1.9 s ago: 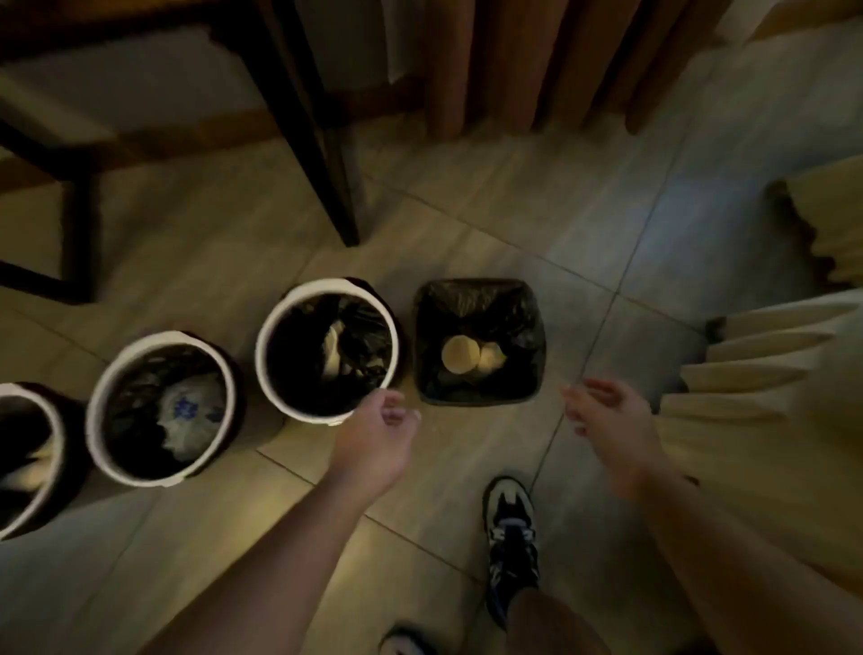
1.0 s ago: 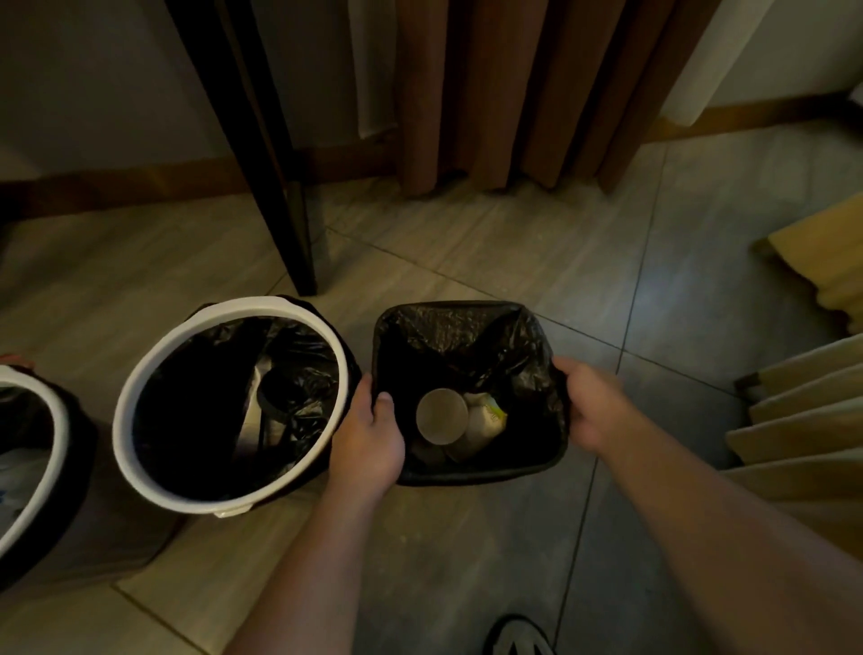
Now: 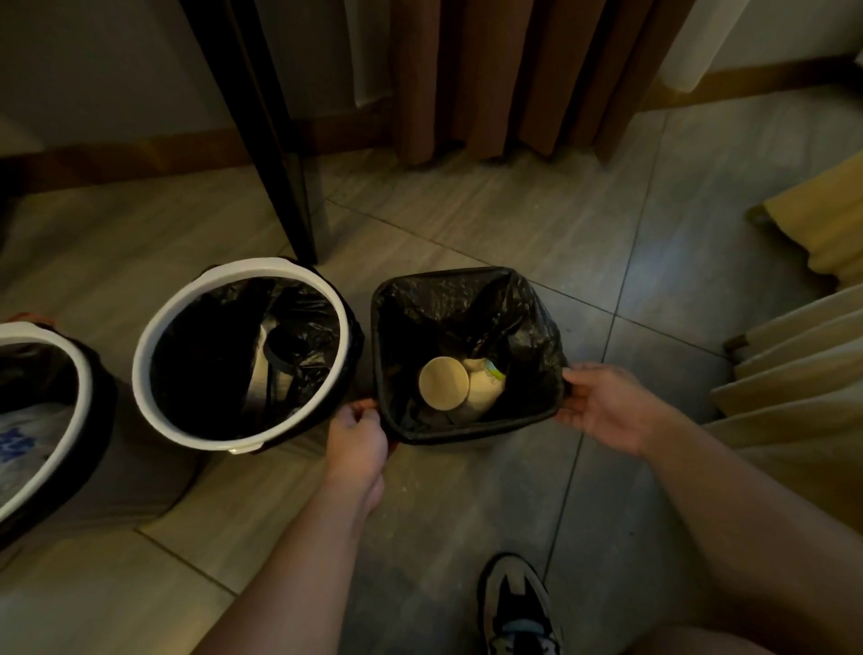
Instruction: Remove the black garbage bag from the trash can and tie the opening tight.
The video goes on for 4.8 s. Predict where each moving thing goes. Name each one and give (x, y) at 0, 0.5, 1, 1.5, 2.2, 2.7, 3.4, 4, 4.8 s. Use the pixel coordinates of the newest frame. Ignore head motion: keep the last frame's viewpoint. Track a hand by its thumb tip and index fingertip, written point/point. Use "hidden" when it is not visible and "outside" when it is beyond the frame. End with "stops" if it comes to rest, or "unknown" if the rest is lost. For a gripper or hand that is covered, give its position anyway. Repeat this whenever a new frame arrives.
black garbage bag with red drawstring: (467, 355) (473, 358) (478, 361) (476, 364) (471, 356) (483, 348) (479, 352) (484, 360) (486, 337)
square gray trash can: (467, 362) (474, 368) (478, 371) (477, 373) (486, 380) stops
left hand: (372, 414)/(382, 400) (408, 410)/(401, 414) (417, 415)/(408, 412) (415, 430)/(397, 412) (400, 368)/(384, 362) (405, 335)/(405, 338) (406, 291)/(370, 255) (437, 306)/(439, 313) (434, 242)/(449, 244)
right hand: (560, 374)/(552, 375) (571, 393)/(559, 372) (568, 373)/(569, 351) (559, 347)/(564, 333) (558, 345)/(560, 333) (562, 345)/(565, 340) (563, 344)/(563, 340) (559, 342)/(569, 363) (591, 278)/(589, 273)

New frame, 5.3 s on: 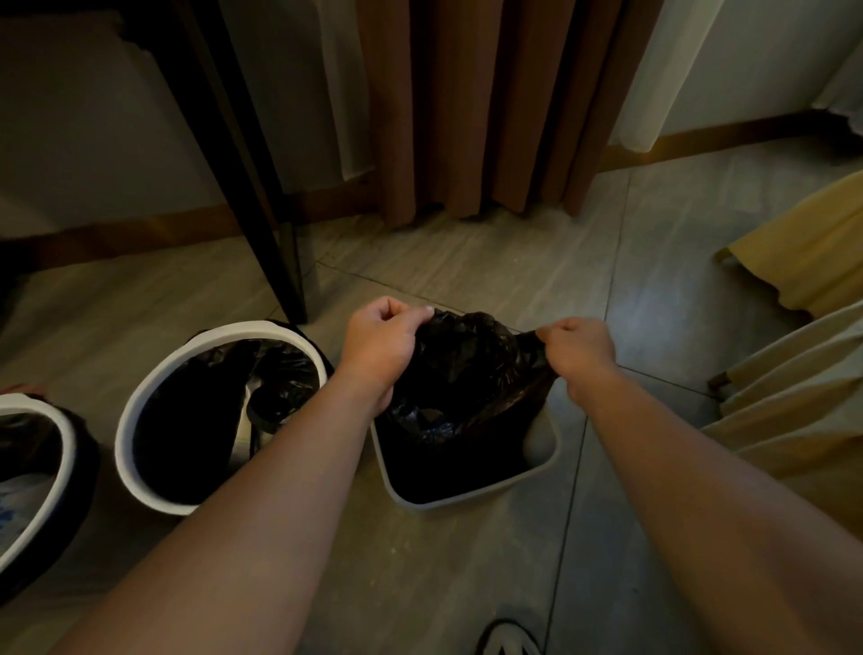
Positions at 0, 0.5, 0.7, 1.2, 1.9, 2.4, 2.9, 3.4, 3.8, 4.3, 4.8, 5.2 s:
black garbage bag with red drawstring: (465, 396) (467, 392) (466, 397) (462, 406) (454, 414) (456, 423) (461, 414) (449, 407) (438, 423) (435, 413) (446, 436) (440, 440)
left hand: (431, 312)/(418, 321) (369, 355)/(357, 351) (360, 341)/(349, 357) (307, 314)/(316, 326) (382, 251)/(430, 317) (448, 230)/(494, 297) (445, 198)/(478, 273) (416, 139)/(443, 214) (446, 169)/(461, 232) (379, 121)/(393, 195) (433, 230)/(434, 218) (397, 133)/(427, 170)
right hand: (541, 330)/(537, 334) (597, 330)/(589, 333) (590, 343)/(588, 344) (602, 359)/(604, 344) (550, 283)/(550, 284) (518, 262)/(500, 251) (479, 366)/(486, 312) (487, 420)/(493, 397) (420, 420)/(427, 353) (452, 417)/(459, 399) (396, 374)/(410, 323) (404, 313)/(405, 351)

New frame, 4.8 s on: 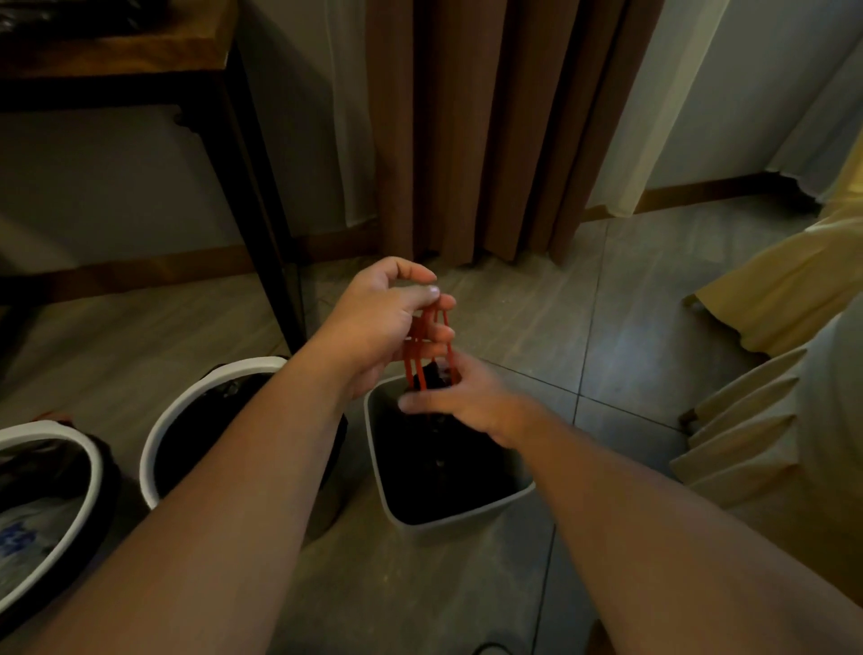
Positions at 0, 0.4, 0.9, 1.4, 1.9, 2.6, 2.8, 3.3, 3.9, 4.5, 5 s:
left hand: (433, 291)/(434, 281) (408, 224)/(429, 247) (421, 256)/(420, 241) (412, 305)/(413, 260) (377, 326)/(379, 328) (399, 307)/(409, 327) (427, 320)/(438, 292) (449, 338)/(454, 360) (426, 324)/(437, 350) (440, 369)/(433, 362) (422, 368)/(404, 375)
right hand: (400, 407)/(411, 362) (407, 354)/(407, 386) (398, 367)/(412, 399) (402, 349)/(403, 357) (456, 343)/(453, 366) (488, 323)/(476, 337) (486, 319)/(474, 332) (446, 351)/(439, 334) (447, 336)/(457, 332) (419, 380)/(438, 366) (443, 345)/(436, 335)

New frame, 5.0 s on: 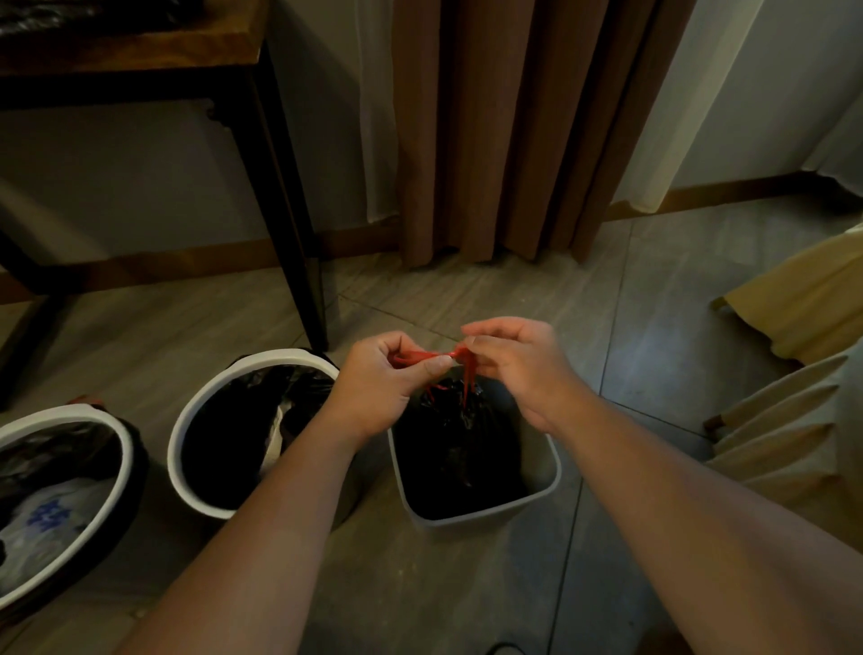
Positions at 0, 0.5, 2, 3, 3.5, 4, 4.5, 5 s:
black garbage bag with red drawstring: (460, 451) (462, 440) (464, 470) (449, 475) (484, 383) (465, 642) (496, 607) (501, 615)
square gray trash can: (472, 452) (472, 452) (472, 452) (470, 449) (467, 420) (464, 395) stops
left hand: (446, 363)/(427, 370) (386, 371)/(388, 393) (466, 340)/(482, 314) (450, 525)/(413, 451) (446, 470)/(425, 433) (442, 462)/(450, 460) (472, 556)/(462, 492) (513, 586)/(510, 566)
right hand: (467, 340)/(460, 330) (545, 368)/(547, 362) (480, 320)/(470, 304) (507, 292)/(503, 277) outside/(744, 2) (626, 103)/(601, 102) (679, 276)/(660, 270) (580, 375)/(567, 369)

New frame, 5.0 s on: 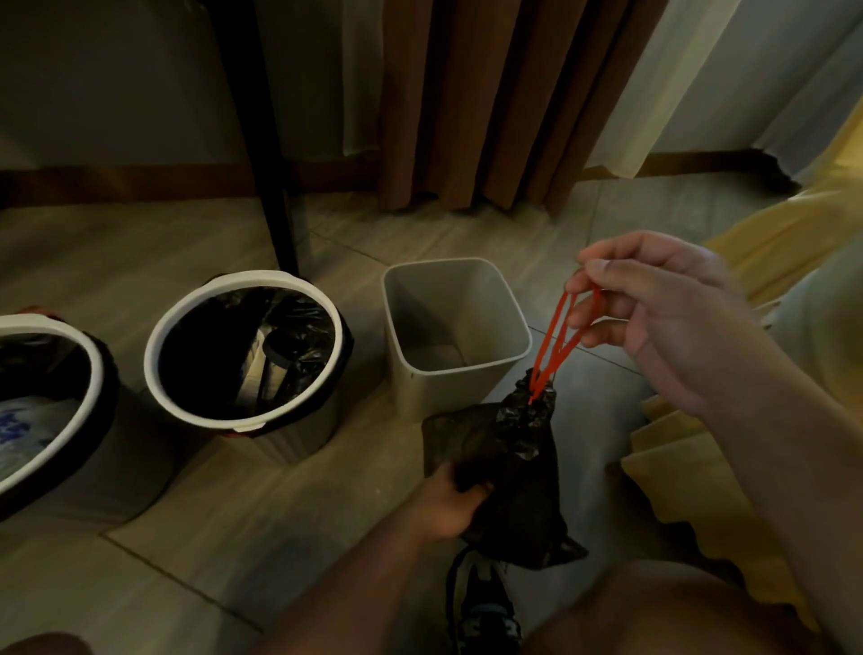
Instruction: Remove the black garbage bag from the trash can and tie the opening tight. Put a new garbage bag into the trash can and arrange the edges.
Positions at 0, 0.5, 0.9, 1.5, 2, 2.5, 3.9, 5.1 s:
black garbage bag with red drawstring: (510, 475) (508, 466) (504, 464) (289, 399) stops
white trash can rim ring: (244, 350) (244, 350) (244, 350) (244, 350) (249, 348) (248, 350) (224, 328) (247, 349)
left hand: (492, 486)/(488, 473) (453, 491)/(441, 474) (433, 474)/(422, 458) (239, 374)/(240, 368) (202, 417)/(178, 419) (197, 426)/(193, 417) (208, 356)/(200, 348) (190, 421)/(181, 419)
right hand: (593, 268)/(579, 264) (571, 451)/(562, 435) (532, 441)/(533, 428) (351, 377)/(353, 371) (220, 441)/(239, 411) (244, 426)/(242, 422) (244, 252)/(249, 267) (247, 424)/(231, 418)

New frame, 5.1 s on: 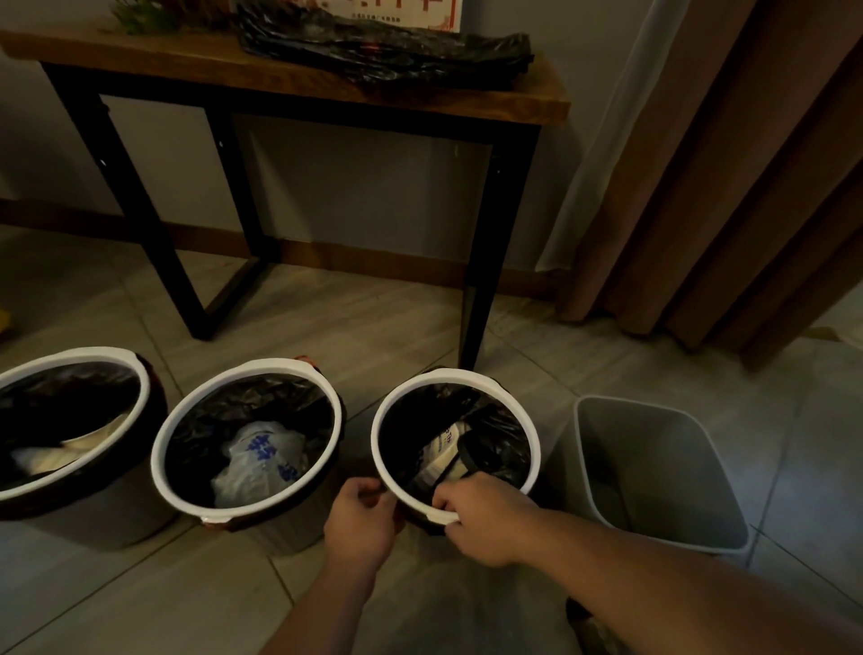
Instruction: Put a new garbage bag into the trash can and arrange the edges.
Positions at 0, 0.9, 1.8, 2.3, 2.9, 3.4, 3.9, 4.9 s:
white trash can rim ring: (456, 446) (478, 327) (488, 302) (481, 309) stops
black garbage bag holding cartons: (456, 442) (456, 449) (461, 445) (457, 451) (459, 453) (456, 451) (464, 454) (470, 463)
left hand: (390, 494)/(383, 490) (396, 489)/(388, 497) (396, 494)/(390, 487) (388, 462)/(385, 481) (384, 454)/(375, 467) (381, 455)/(382, 467) (394, 467)/(386, 472) (432, 526)/(416, 502)
right hand: (449, 525)/(434, 511) (491, 285)/(486, 281) (538, 317)/(551, 266) (508, 373)/(511, 402) (502, 373)/(495, 381) (493, 380)/(493, 397) (486, 380)/(502, 403) (494, 418)/(502, 405)

